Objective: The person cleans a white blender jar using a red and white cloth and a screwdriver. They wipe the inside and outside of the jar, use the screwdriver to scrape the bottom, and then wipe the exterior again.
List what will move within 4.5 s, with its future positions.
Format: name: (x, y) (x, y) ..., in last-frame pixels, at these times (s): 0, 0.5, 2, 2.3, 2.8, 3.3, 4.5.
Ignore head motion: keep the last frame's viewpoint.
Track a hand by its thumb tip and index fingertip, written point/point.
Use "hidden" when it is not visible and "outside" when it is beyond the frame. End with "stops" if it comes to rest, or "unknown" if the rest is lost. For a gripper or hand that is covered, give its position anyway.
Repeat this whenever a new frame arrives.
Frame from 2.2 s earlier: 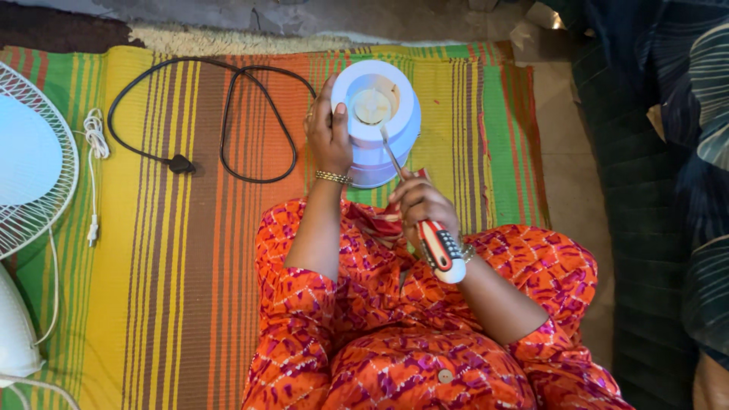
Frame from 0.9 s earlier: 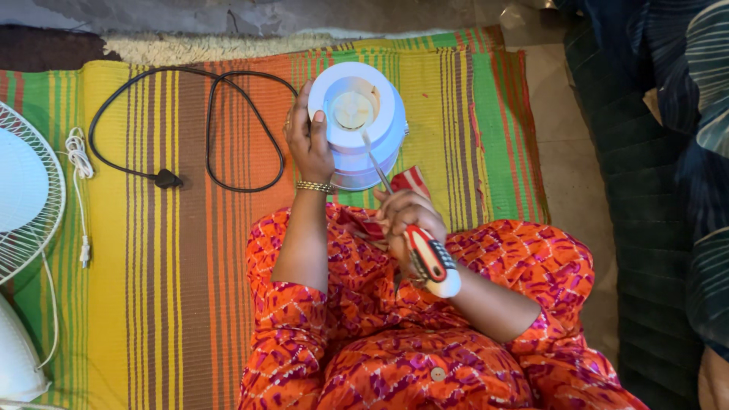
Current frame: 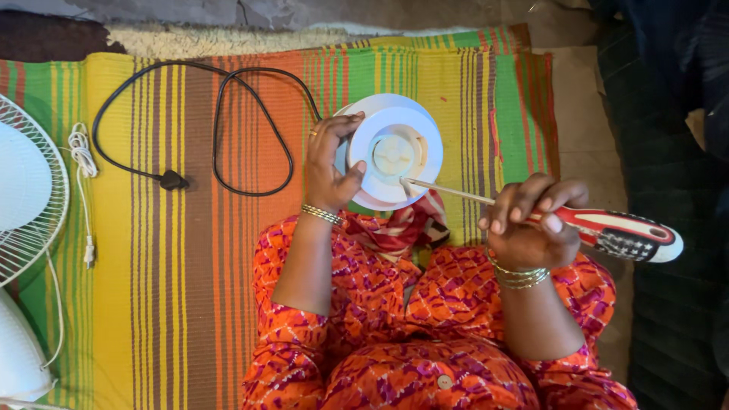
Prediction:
white blender base: (387, 151) (396, 172) (397, 179) (394, 179) stops
screwdriver with stars-and-stripes handle: (547, 214) (554, 210) (555, 249) (544, 249) (540, 245) (541, 233) (444, 292)
left hand: (370, 161)/(357, 126) (381, 178)/(374, 177) (414, 194)/(428, 153) (408, 195)/(427, 164) (410, 194)/(429, 165) (406, 196)/(428, 165) (394, 173)/(410, 147)
right hand: (551, 221)/(545, 211) (576, 212)/(557, 207) (566, 275)/(540, 264) (549, 273)/(525, 262) (544, 262)/(522, 255) (541, 245)/(520, 241) (406, 289)/(423, 283)

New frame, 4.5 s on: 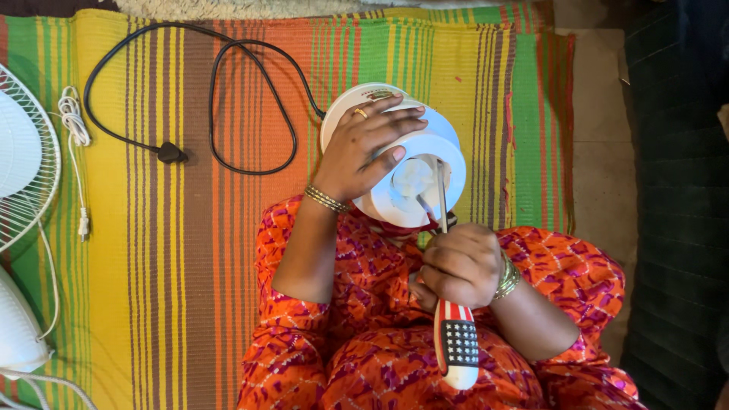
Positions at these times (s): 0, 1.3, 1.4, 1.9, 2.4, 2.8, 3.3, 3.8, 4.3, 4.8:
white blender base: (399, 156) (369, 98) stops
screwdriver with stars-and-stripes handle: (449, 279) (498, 166) (512, 161) (642, 130) (459, 154) (452, 157) (458, 170) (457, 196) (461, 216) (468, 186)
left hand: (404, 151)/(422, 124) (462, 185)/(458, 151) (478, 185)/(473, 159) (471, 181)/(478, 185) (335, 157)/(363, 181) (347, 170)/(374, 189) (359, 186)/(382, 202) (444, 259)/(427, 243) (490, 269)/(456, 252) (416, 209)/(433, 165)
right hand: (410, 274)/(428, 269) (497, 137)/(516, 132) (507, 135)/(525, 130) (721, 122)/(676, 131) (526, 136)/(503, 129) (528, 130)/(505, 131) (521, 145)/(505, 135) (505, 153)/(475, 155) (496, 174)/(463, 179) (484, 177)/(466, 154)

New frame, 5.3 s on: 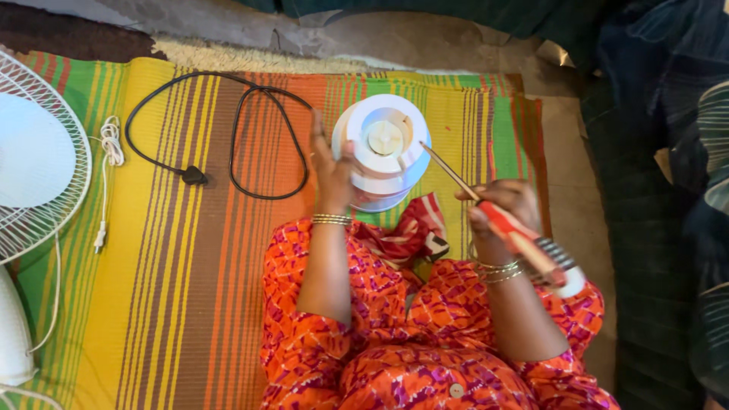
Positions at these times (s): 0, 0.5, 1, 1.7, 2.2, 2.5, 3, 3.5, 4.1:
white blender base: (380, 150) (409, 161) (411, 165) (413, 167) (416, 168) (418, 177) stops
screwdriver with stars-and-stripes handle: (493, 215) (493, 222) (486, 227) (532, 228) (496, 242) (552, 230) (484, 243) (469, 243) (472, 243)
left hand: (352, 143)/(317, 113) (412, 175)/(389, 133) (412, 180)/(390, 141) (410, 180)/(390, 144) (413, 183)/(397, 141) (411, 187)/(404, 145) (398, 185)/(410, 141) stops
right hand: (466, 204)/(476, 189) (470, 190)/(478, 198) (465, 196)/(472, 200) (509, 207)/(514, 206) (475, 216)/(484, 220) (533, 216)/(531, 218) (460, 223)/(466, 220) (445, 223)/(453, 219) (450, 226)/(458, 221)

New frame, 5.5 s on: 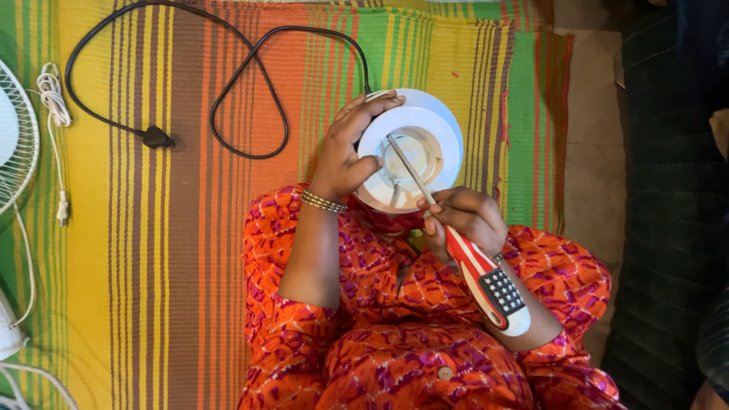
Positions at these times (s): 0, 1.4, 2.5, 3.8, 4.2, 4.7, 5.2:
screwdriver with stars-and-stripes handle: (456, 239) (537, 248) outside (505, 166) (485, 179) (485, 179) hidden
red and white cloth: (388, 220) (388, 220) hidden (467, 298) (397, 247) (328, 76) (400, 82)
left hand: (381, 163)/(395, 103) (388, 149)/(392, 94) (442, 211)/(441, 177) (477, 287)/(464, 269) (359, 227)/(388, 206) (416, 120)/(433, 112) (395, 80)/(397, 59)
right hand: (427, 211)/(437, 211) (514, 235)/(512, 229) (627, 142)/(630, 156) (480, 123)/(489, 121) (509, 88)/(508, 81) (501, 69)/(501, 63) (460, 74)/(457, 70)

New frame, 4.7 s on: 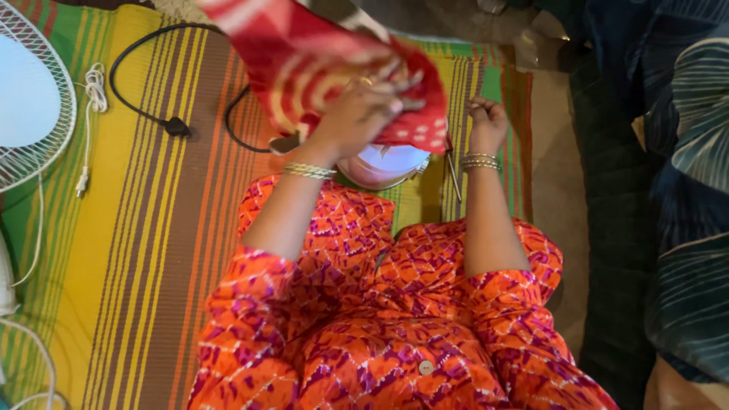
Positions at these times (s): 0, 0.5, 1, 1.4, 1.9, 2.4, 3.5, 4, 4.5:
white blender base: (385, 157) (385, 157) (402, 120) (399, 121) (399, 122) (398, 118) (403, 119) (415, 121) (416, 128)
red and white cloth: (330, 74) (390, 100) (400, 107) (397, 106) (401, 105) (410, 107) (419, 110) (408, 88) (392, 98)
left hand: (395, 108)/(410, 107) (384, 93)/(386, 79) (401, 73)/(400, 72) (370, 104)/(396, 69) (402, 83)/(391, 68) (430, 89)/(422, 89) (427, 99)/(441, 91) (408, 82)/(393, 73) (396, 101)/(377, 90)
right hand: (476, 107)/(476, 101) (442, 107)/(439, 103) (445, 105)/(437, 104) (443, 106)/(435, 107) (444, 107)/(437, 108) (437, 104)/(430, 95) (443, 112)/(440, 97) (447, 103)/(439, 91) (446, 101)/(440, 89)

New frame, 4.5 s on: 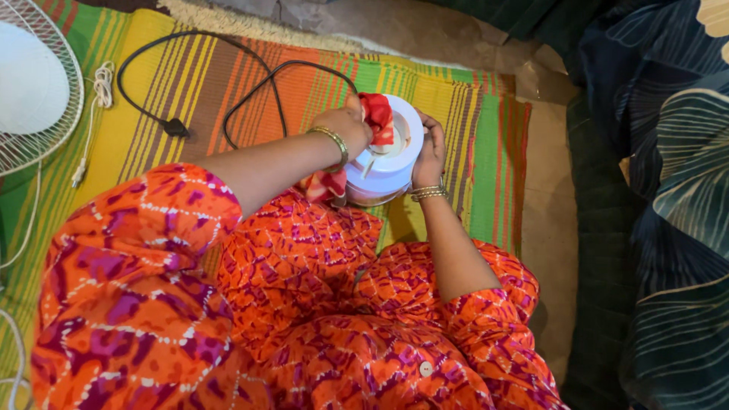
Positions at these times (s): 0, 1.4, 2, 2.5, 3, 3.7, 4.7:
red and white cloth: (370, 123) (396, 137) (391, 117) (395, 141) (397, 132) (400, 135) (386, 126)
left hand: (370, 126)/(354, 115) (398, 132)/(412, 127) (385, 109)/(374, 102) (396, 130)/(403, 124) (399, 122)/(405, 113) (400, 125)/(402, 120) (378, 127)/(373, 110)

